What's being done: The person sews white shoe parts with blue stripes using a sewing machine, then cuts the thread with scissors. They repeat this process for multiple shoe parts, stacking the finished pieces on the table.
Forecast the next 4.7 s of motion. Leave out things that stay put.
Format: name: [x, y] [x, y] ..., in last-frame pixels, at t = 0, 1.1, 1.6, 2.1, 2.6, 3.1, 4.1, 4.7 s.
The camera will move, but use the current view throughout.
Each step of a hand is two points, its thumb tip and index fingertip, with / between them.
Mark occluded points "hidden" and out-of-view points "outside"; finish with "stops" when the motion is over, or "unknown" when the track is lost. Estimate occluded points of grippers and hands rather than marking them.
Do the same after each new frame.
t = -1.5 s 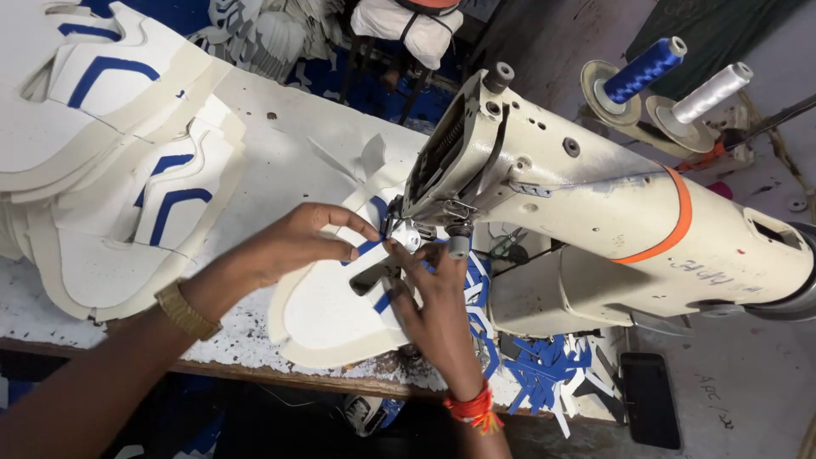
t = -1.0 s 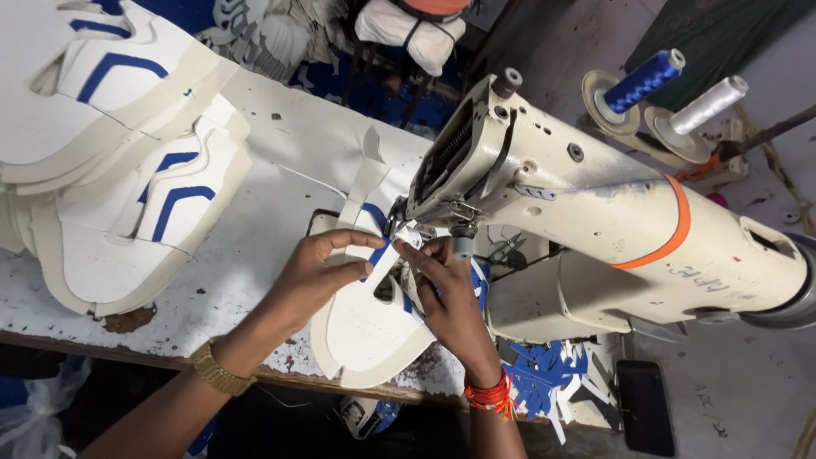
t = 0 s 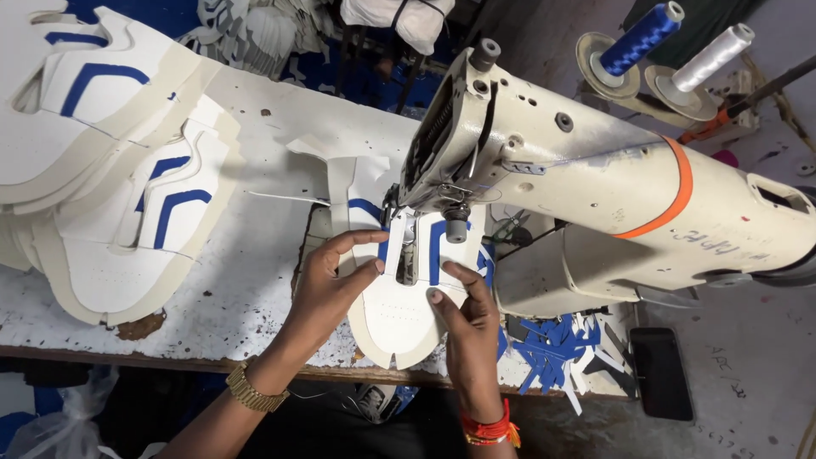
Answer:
white shoe upper with blue stripes: [405, 270] [393, 256] [392, 234] [390, 243] [390, 243] [390, 243] [390, 243] [396, 246]
white shoe upper with blue stripes: [316, 159] [316, 159] [316, 159] [312, 155] [298, 168] [259, 179] [266, 151] hidden
black-handled scissors: hidden hidden [374, 316] [392, 331] [385, 347] [381, 356] [340, 302] [368, 319]
left hand: [382, 267]/[389, 238] [378, 252]/[374, 237] [370, 227]/[365, 215] [342, 202]/[331, 191] [373, 216]/[326, 175] [331, 220]/[318, 193] [325, 203]/[312, 190] [382, 220]/[386, 217]
right hand: [432, 295]/[444, 264] [410, 290]/[425, 259] [414, 259]/[424, 231] [421, 353]/[418, 318] [406, 383]/[404, 346] [382, 384]/[398, 346] [351, 336]/[356, 286] [395, 354]/[388, 321]

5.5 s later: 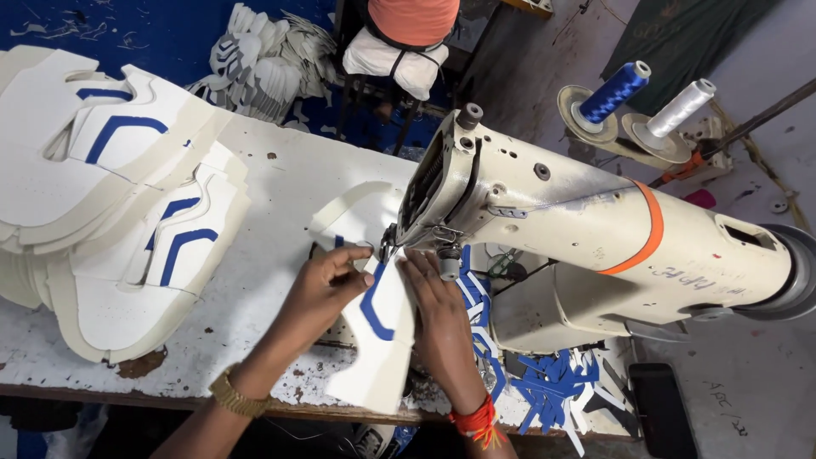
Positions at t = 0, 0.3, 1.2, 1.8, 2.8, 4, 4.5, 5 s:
white shoe upper with blue stripes: [380, 280] [387, 284] [386, 256] [376, 267] [368, 272] [360, 239] stops
white shoe upper with blue stripes: [87, 138] [87, 138] [87, 138] [87, 138] [87, 138] [97, 133] [75, 149] [277, 340]
black-handled scissors: hidden hidden [378, 345] [378, 345] [378, 345] [388, 338] [402, 327] [402, 327]
left hand: [374, 282]/[372, 254] [377, 291]/[373, 262] [379, 249]/[379, 218] [377, 247]/[382, 228] [375, 247]/[382, 233] [143, 210]/[90, 143] [116, 195]/[45, 152] unknown
right hand: [421, 302]/[404, 258] [442, 315]/[406, 263] [429, 288]/[410, 246] [425, 309]/[407, 254] [414, 301]/[408, 254] [417, 366]/[422, 342] [386, 370]/[390, 337] [311, 371]/[302, 368]

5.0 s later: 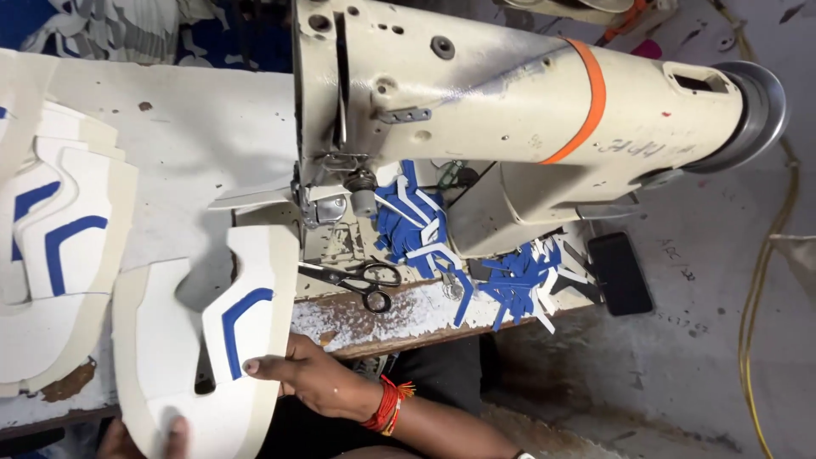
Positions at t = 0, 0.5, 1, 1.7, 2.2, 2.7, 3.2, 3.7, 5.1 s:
white shoe upper with blue stripes: [204, 344] [215, 339] [217, 334] [212, 378] [201, 396] [194, 402] [205, 392] [210, 400] [245, 425]
blue angled stripe piece: hidden [464, 301] [467, 298] [240, 339] [188, 364] [199, 357] [215, 350] [225, 353] [288, 340]
right hand: [253, 367]/[245, 364] [475, 303]/[478, 289] [479, 299]/[482, 290] [264, 352]/[252, 339] [208, 377]/[194, 361] [225, 357]/[207, 350] [213, 362]/[207, 330] [228, 367]/[200, 347] [296, 356]/[277, 328]

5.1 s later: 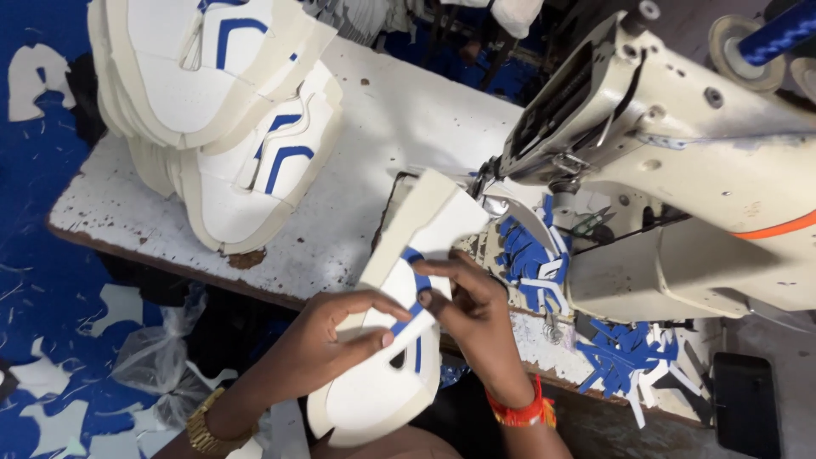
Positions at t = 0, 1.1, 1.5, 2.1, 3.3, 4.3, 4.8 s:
white shoe upper with blue stripes: [398, 319] [412, 232] [406, 214] [423, 233] [466, 236] [485, 233] [486, 225]
blue angled stripe piece: [422, 283] [468, 206] [465, 189] [477, 186] [481, 184] stops
left hand: [392, 342]/[410, 321] [409, 228]/[431, 226] [408, 207]/[427, 213] [423, 226]/[443, 214] [451, 232]/[460, 212] [463, 240]/[467, 213] [466, 227]/[466, 213]
right hand: [423, 298]/[418, 269] [469, 236]/[468, 222] [454, 235]/[468, 202] [462, 237]/[474, 203] [508, 238]/[502, 207] [508, 275]/[562, 244] [501, 261]/[522, 229]

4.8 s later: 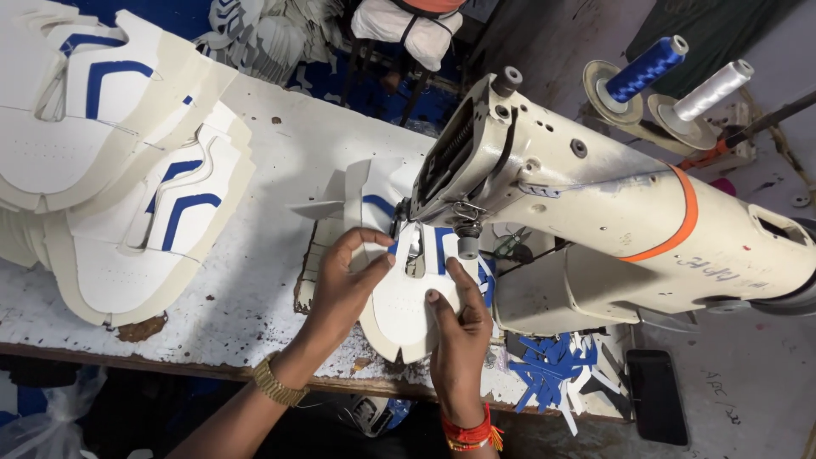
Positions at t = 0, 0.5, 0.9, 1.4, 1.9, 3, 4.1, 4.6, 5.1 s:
white shoe upper with blue stripes: [325, 204] [325, 204] [325, 204] [353, 155] [331, 156] [281, 191] [282, 127] stops
white shoe upper with blue stripes: [411, 265] [409, 249] [402, 248] [402, 248] [402, 248] [402, 248] [361, 269] [376, 269] [389, 264]
black-handled scissors: hidden [402, 338] [402, 338] [395, 349] [391, 359] [344, 302] [382, 338] stops
blue angled stripe piece: [394, 242] [397, 227] [382, 202] [382, 202] [382, 202] [382, 202] [338, 279] [374, 288] [391, 285]
left hand: [394, 263]/[393, 249] [389, 239]/[385, 227] [338, 232]/[333, 215] [407, 242]/[369, 193] [359, 193]/[371, 195] [334, 235]/[327, 233] [380, 249]/[381, 240] [380, 267]/[379, 235] [383, 277]/[376, 239]
right hand: [433, 295]/[452, 259] [434, 269]/[444, 244] [450, 327]/[450, 307] [413, 365]/[412, 338] [398, 388]/[404, 358] [350, 343]/[354, 289] [414, 316]/[409, 266] [422, 290]/[412, 241] [419, 300]/[410, 262]

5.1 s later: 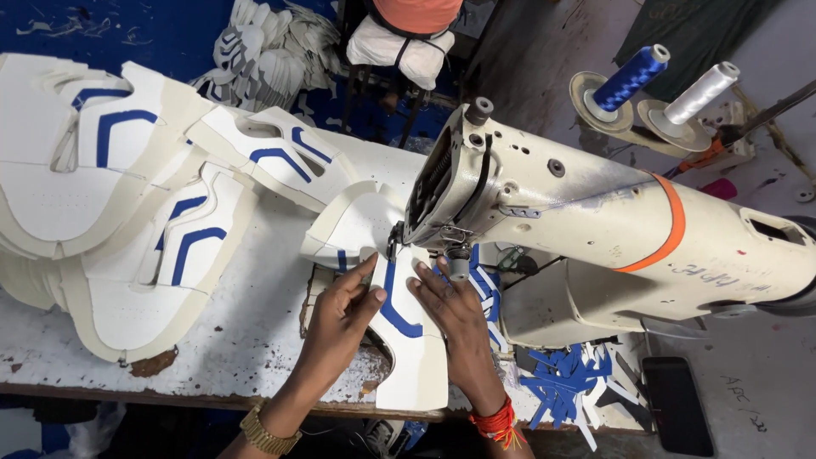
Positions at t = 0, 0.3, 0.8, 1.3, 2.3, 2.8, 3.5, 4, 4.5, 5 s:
white shoe upper with blue stripes: [389, 283] [389, 276] [388, 256] [384, 262] [376, 268] [376, 252] [377, 238] stops
white shoe upper with blue stripes: [87, 143] [87, 143] [87, 143] [87, 143] [87, 143] [87, 143] [97, 147] [151, 169] [285, 356] [280, 351]
black-handled scissors: [382, 361] [382, 361] [382, 361] [382, 361] [382, 361] [382, 361] [396, 350] [421, 326] stops
blue angled stripe piece: [388, 307] [387, 298] [393, 273] [393, 270] [387, 249] [378, 251] hidden hidden hidden hidden
left hand: [385, 295]/[376, 257] [382, 283]/[375, 251] [381, 252]/[385, 221] [384, 240]/[400, 222] [381, 241]/[387, 226] [387, 235]/[393, 226] [149, 215]/[111, 179] [199, 299]/[192, 289] [244, 417]/[245, 392] [269, 385]/[260, 373]
right hand: [422, 316]/[411, 278] [428, 308]/[410, 272] [407, 299]/[417, 244] [443, 308]/[420, 250] [429, 304]/[414, 253] [429, 306]/[414, 256] [414, 374]/[419, 351] [346, 390]/[350, 344] [324, 392]/[311, 371] [506, 315]/[509, 311]

